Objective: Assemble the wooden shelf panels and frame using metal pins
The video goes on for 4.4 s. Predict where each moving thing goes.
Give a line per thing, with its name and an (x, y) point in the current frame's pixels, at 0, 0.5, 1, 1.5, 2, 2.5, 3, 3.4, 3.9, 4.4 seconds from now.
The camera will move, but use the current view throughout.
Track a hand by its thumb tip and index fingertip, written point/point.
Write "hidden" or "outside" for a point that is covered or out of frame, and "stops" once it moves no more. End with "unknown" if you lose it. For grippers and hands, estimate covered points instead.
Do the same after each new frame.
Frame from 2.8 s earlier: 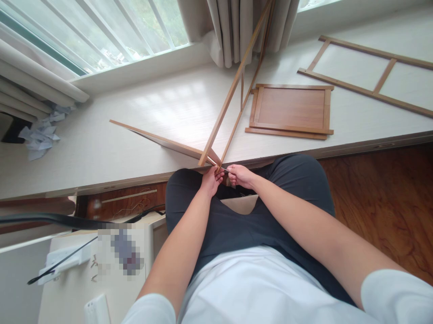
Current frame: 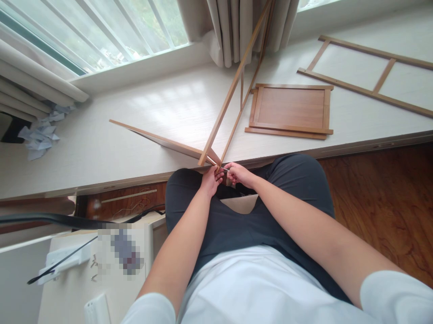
right hand: (229, 175)/(225, 169) (229, 175)/(225, 169) (229, 174)/(226, 169) (226, 168)/(226, 169) (226, 163)/(225, 170) (226, 163)/(226, 170) (231, 161)/(230, 169) (234, 167)/(233, 172) stops

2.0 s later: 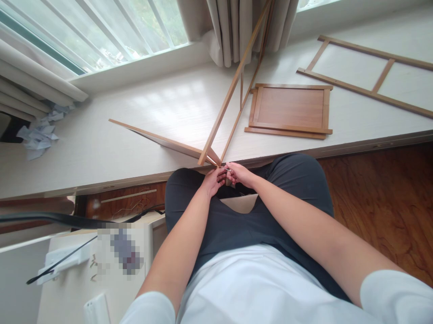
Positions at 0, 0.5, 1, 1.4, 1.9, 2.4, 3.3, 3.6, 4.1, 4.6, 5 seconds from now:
left hand: (225, 168)/(224, 168) (225, 169)/(224, 169) (224, 168)/(223, 169) (221, 167)/(221, 168) (218, 168)/(220, 169) (219, 170)/(220, 170) (227, 172)/(228, 173) (229, 176)/(231, 173) stops
right hand: (226, 162)/(225, 170) (226, 162)/(226, 169) (231, 160)/(229, 169) (233, 167)/(232, 172) (234, 168)/(232, 172) (233, 167)/(232, 172) (233, 169)/(231, 172) stops

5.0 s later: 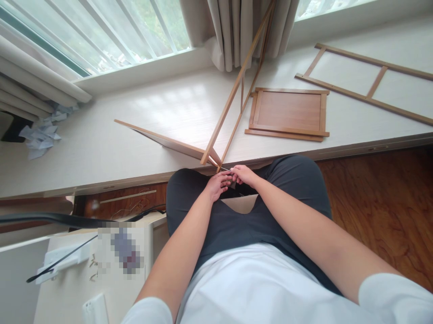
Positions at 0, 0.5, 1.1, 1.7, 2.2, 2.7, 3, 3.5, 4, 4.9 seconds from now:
left hand: (229, 178)/(231, 173) (229, 177)/(230, 173) (229, 176)/(229, 173) (229, 176)/(229, 172) (227, 172)/(230, 172) (227, 172)/(230, 172) (227, 176)/(230, 172) (227, 177)/(229, 174) (217, 171)/(218, 169) (219, 168)/(219, 169)

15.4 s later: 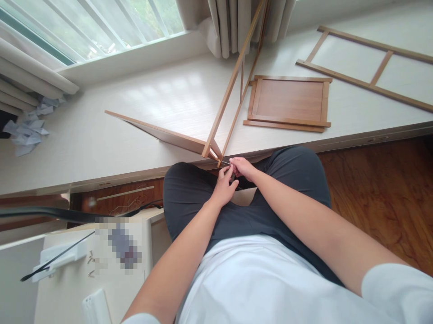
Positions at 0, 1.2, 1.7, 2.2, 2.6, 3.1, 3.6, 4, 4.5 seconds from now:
left hand: (237, 181)/(235, 165) (231, 177)/(228, 165) (230, 176)/(228, 167) (230, 176)/(228, 167) (230, 176)/(228, 167) (231, 176)/(229, 168) (230, 176)/(228, 168) (222, 173)/(219, 168) (218, 166)/(217, 162)

